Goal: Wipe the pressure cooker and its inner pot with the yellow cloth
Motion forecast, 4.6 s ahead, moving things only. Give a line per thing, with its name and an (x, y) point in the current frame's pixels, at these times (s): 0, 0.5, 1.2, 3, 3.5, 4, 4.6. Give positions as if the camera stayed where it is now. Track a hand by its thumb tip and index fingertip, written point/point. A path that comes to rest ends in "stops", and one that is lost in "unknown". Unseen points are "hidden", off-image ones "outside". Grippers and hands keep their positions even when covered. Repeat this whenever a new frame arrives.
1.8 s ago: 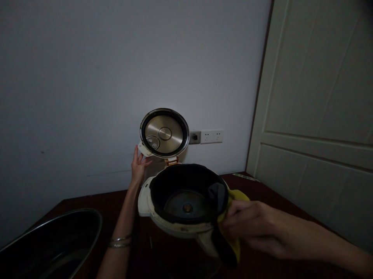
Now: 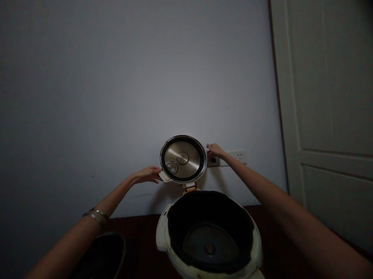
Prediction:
left hand: (163, 170)/(165, 175) (159, 161)/(164, 171) (162, 168)/(163, 170) (162, 185)/(167, 187) (163, 191)/(171, 191) (163, 201)/(170, 193) (164, 205)/(170, 192)

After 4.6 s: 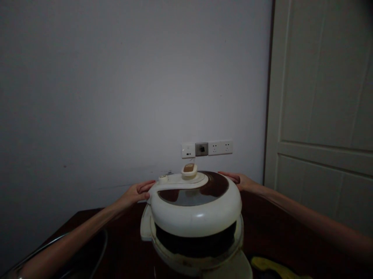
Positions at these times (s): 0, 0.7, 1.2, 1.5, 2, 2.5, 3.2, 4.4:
white and gold pressure cooker with hinged lid: (195, 219) (197, 219) (198, 222) (198, 223) (197, 224) (196, 229) (198, 249) (195, 258)
yellow cloth with dark backing: (276, 268) (276, 268) (276, 268) (276, 268) (276, 268) (276, 268) outside (178, 270)
left hand: (150, 194)/(156, 181) (149, 196)/(156, 180) (149, 196)/(157, 180) (149, 197)/(157, 180) (148, 201)/(157, 182) (149, 201)/(157, 179) (151, 195)/(151, 173) (151, 205)/(154, 210)
right hand: (231, 192)/(218, 173) (234, 199)/(220, 177) (236, 205)/(220, 180) (239, 204)/(222, 180) (242, 206)/(221, 180) (245, 205)/(230, 188) outside outside/(156, 272)

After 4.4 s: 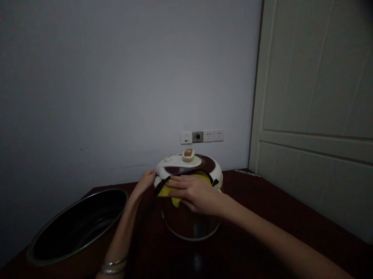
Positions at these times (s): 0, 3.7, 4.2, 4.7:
white and gold pressure cooker with hinged lid: (190, 195) (191, 182) stops
yellow cloth with dark backing: (181, 187) (238, 244) (257, 262) (246, 250)
left hand: (159, 171)/(161, 176) (166, 162)/(165, 173) (156, 174)/(155, 177) (155, 193)/(161, 197)
right hand: (181, 198)/(167, 195) (210, 156)/(212, 160) (252, 248)/(241, 237) (255, 263)/(242, 242)

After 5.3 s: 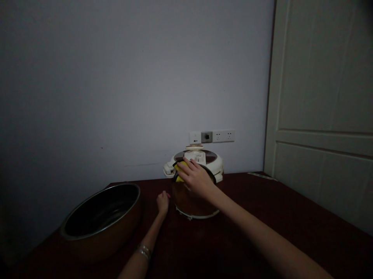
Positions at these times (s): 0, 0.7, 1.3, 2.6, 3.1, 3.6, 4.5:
yellow cloth with dark backing: (184, 170) (181, 200) (216, 204) (223, 203) (222, 189) (217, 201) (185, 199)
right hand: (182, 180)/(177, 171) (173, 202)/(169, 194) (221, 212)/(209, 210) (225, 186)/(219, 181) (226, 184)/(226, 176) (218, 211)/(209, 203) (168, 201)/(167, 198)

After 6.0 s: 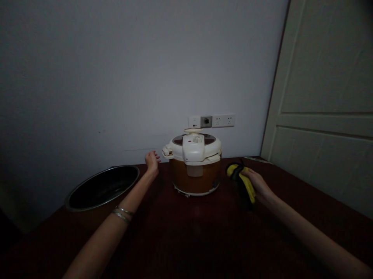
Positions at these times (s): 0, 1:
yellow cloth with dark backing: (243, 183) (217, 176)
left hand: (154, 153)/(156, 151) (178, 128)/(177, 130)
right hand: (241, 173)/(238, 170) (213, 156)/(211, 166)

